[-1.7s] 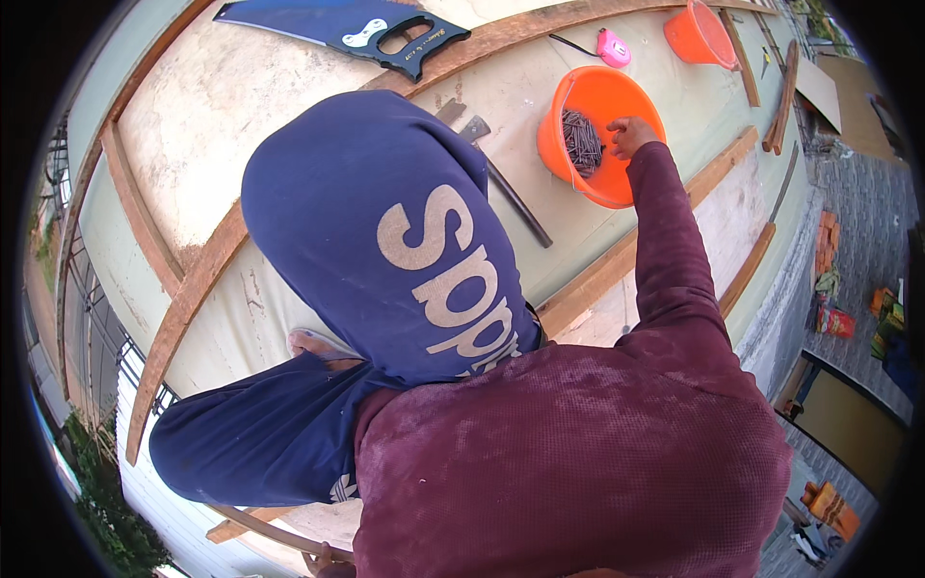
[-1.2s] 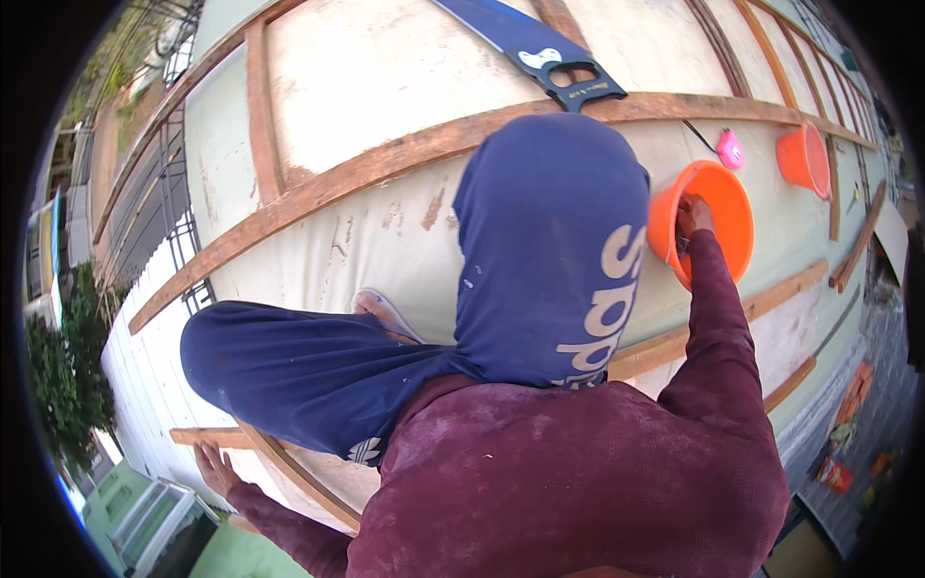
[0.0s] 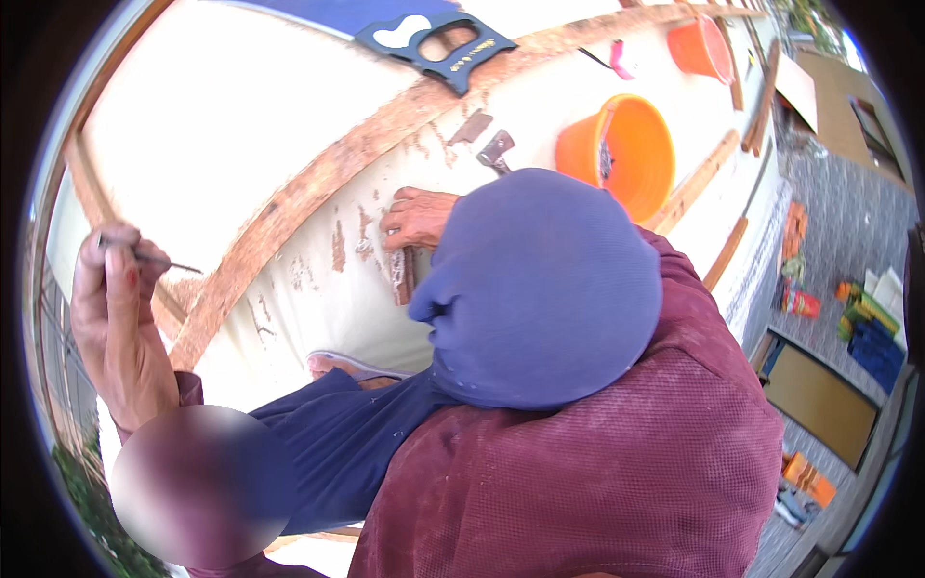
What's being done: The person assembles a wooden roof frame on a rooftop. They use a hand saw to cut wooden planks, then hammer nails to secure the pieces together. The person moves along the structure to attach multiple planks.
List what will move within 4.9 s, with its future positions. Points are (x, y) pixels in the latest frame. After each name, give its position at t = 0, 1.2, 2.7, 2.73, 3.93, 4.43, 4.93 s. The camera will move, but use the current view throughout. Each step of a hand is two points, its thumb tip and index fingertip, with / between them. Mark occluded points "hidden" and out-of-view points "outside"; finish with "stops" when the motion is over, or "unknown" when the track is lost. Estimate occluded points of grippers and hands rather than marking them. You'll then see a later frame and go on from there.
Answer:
hatchet with dark metal handle: (499, 156) (499, 156) (524, 487) (516, 540) hidden hidden hidden
long steel nail: (156, 260) hidden hidden hidden (110, 192) (65, 205) hidden
left hand: (112, 259)/(135, 232) (353, 394)/(352, 391) unknown
right hand: (417, 241)/(397, 241) (562, 191)/(561, 185) (571, 475)/(578, 444) (568, 507)/(579, 473) unknown

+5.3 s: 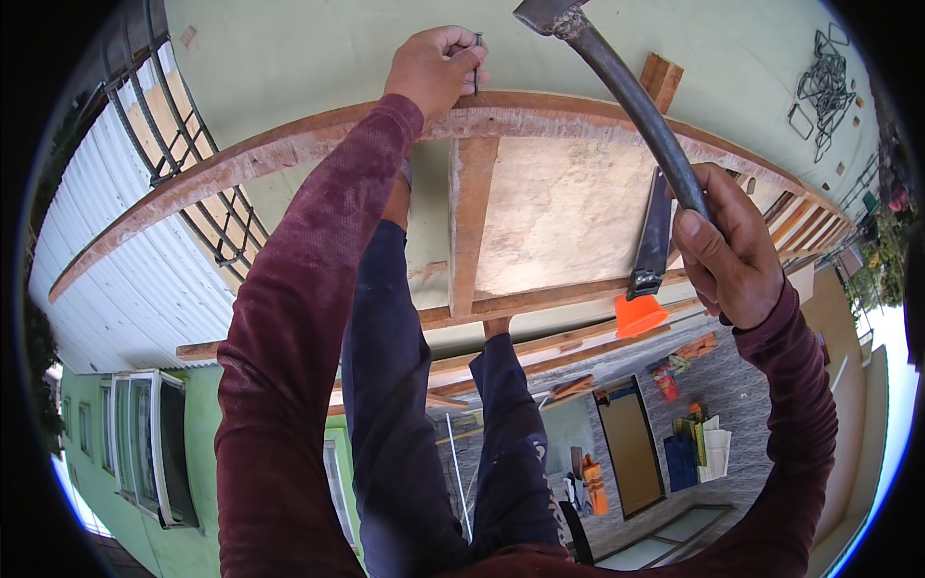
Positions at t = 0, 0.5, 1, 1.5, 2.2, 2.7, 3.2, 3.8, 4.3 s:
hatchet with dark metal handle: (636, 104) (608, 40) (624, 13) outside outside outside (569, 53) outside hidden
left hand: (478, 48)/(479, 50) (485, 64)/(480, 71) (483, 64)/(479, 72) (482, 68)/(477, 75) (379, 150)/(362, 114) (364, 142)/(362, 117) stops
right hand: (686, 206)/(673, 204) (664, 89)/(634, 48) (668, 65)/(637, 29) (657, 62)/(627, 27) outside outside (654, 59)/(622, 48) outside outside

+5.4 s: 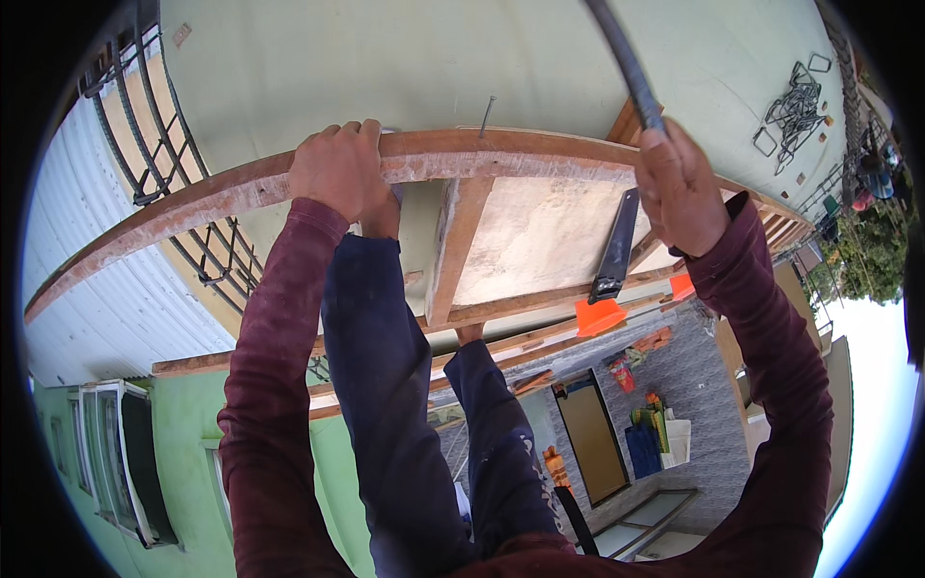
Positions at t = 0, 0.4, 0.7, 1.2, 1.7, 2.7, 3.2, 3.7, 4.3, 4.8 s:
hatchet with dark metal handle: (626, 58) (802, 42) (785, 32) (833, 92) (834, 128) (816, 83) (792, 67) (569, 138) (608, 121) (635, 97)
right hand: (650, 144)/(646, 165) (734, 62)/(711, 70) (795, 66)/(761, 60) (796, 76)/(784, 80) (834, 69)/(790, 60) (769, 71)/(756, 85) (762, 69)/(746, 91) (622, 185)/(629, 206) (626, 207)/(631, 237) unknown

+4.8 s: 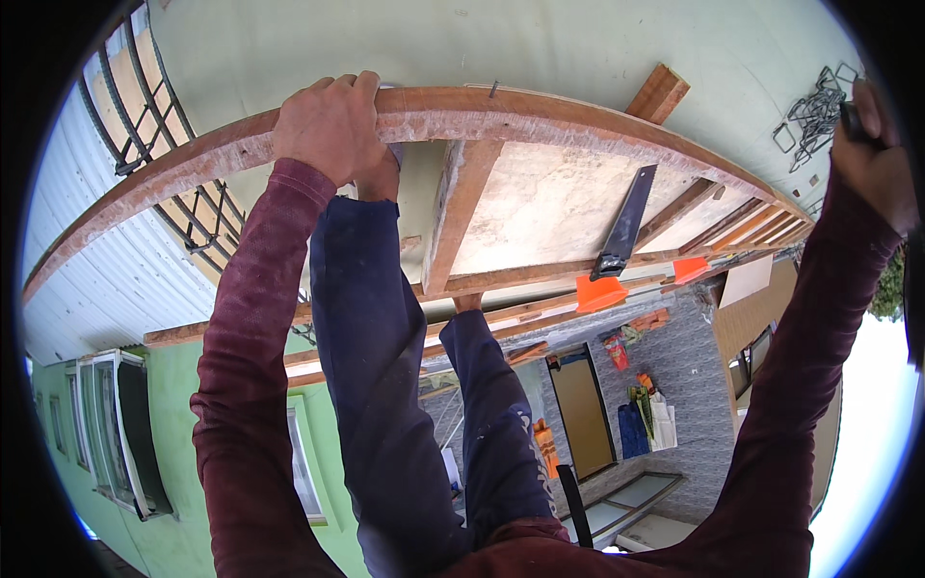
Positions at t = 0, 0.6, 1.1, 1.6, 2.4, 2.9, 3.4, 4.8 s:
hatchet with dark metal handle: (667, 69) (719, 39) (620, 75) (824, 94) (566, 142) (873, 162) hidden (527, 380)
left hand: (361, 130)/(360, 101) (363, 128)/(360, 99) (361, 127)/(359, 98) (361, 129)/(358, 103) (364, 124)/(361, 99) (360, 121)/(359, 96) (361, 121)/(360, 95) (412, 318)/(390, 260)

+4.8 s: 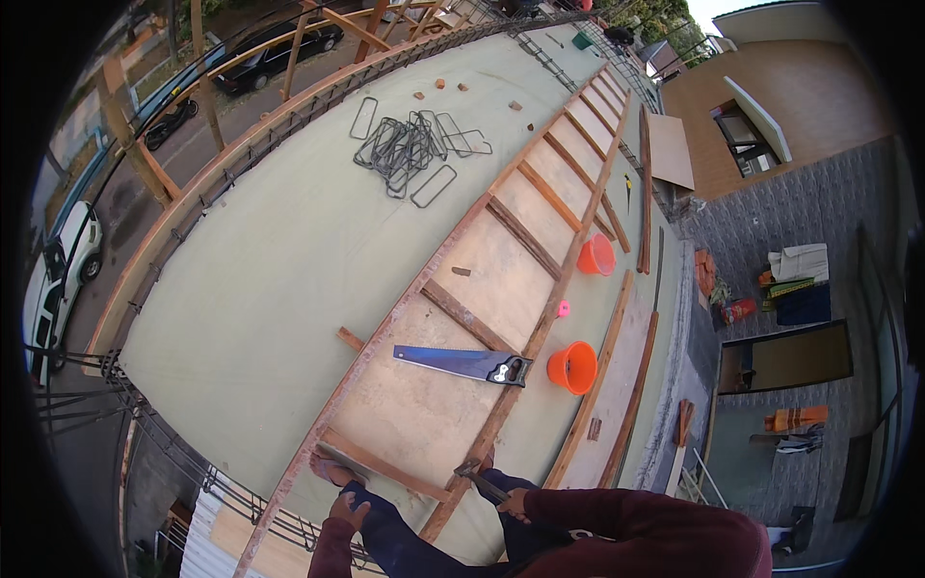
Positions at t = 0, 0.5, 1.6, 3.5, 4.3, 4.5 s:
hatchet with dark metal handle: (486, 486) (557, 421) (587, 432) (589, 479) (606, 421) (619, 380)
long steel nail: hidden hidden hidden hidden (570, 456) (543, 538)
left hand: (368, 506)/(351, 494) (373, 507)/(366, 506) (497, 546)/(493, 547) (546, 376)/(543, 374) (577, 453)/(571, 452) (548, 531)/(547, 531)
right hand: (492, 506)/(506, 508) (558, 452)/(563, 451) (588, 458)/(585, 451) (602, 483)/(595, 485) (617, 423)/(617, 431) (634, 391)/(635, 389)

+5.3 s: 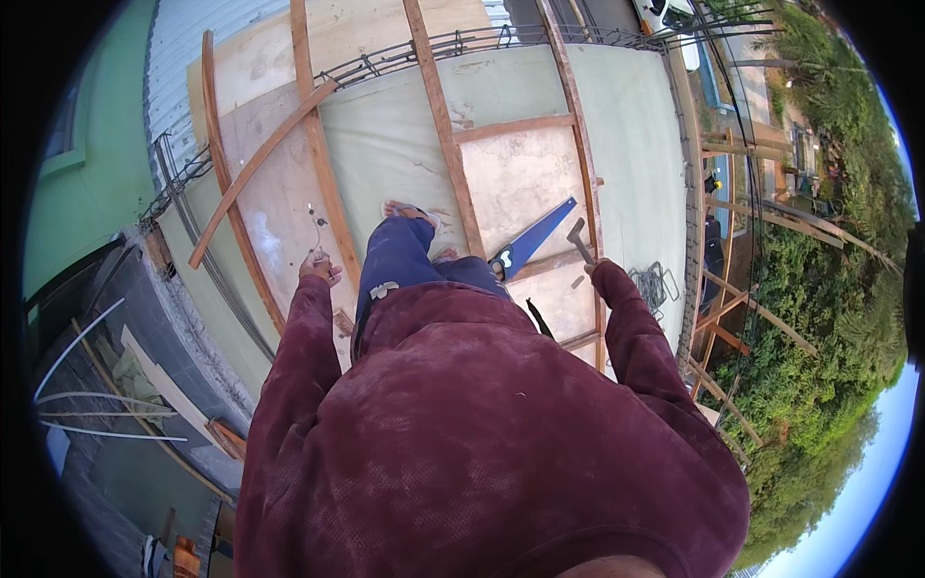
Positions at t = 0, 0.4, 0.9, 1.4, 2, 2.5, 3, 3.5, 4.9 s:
hatchet with dark metal handle: (582, 247) (535, 127) (440, 54) (486, 119) (473, 132) (481, 143) (458, 110) (406, 130) (402, 139)
long steel nail: (317, 253) (329, 288) (353, 232) (419, 212) (424, 182) (416, 187) (430, 153) (442, 142) (441, 139)
left hand: (327, 254)/(327, 251) (332, 286)/(330, 285) (356, 235)/(354, 234) (419, 212)/(418, 213) (423, 182)/(423, 183) (414, 189)/(414, 188) (433, 152)/(434, 151) (443, 144)/(444, 142) (442, 139)/(446, 138)
right hand: (581, 266)/(587, 272) (548, 162)/(553, 175) (478, 78)/(492, 74) (500, 102)/(501, 96) (486, 113)/(480, 111) (491, 114)/(482, 116) (473, 99)/(482, 94) (415, 118)/(425, 111) (412, 126)/(415, 119)

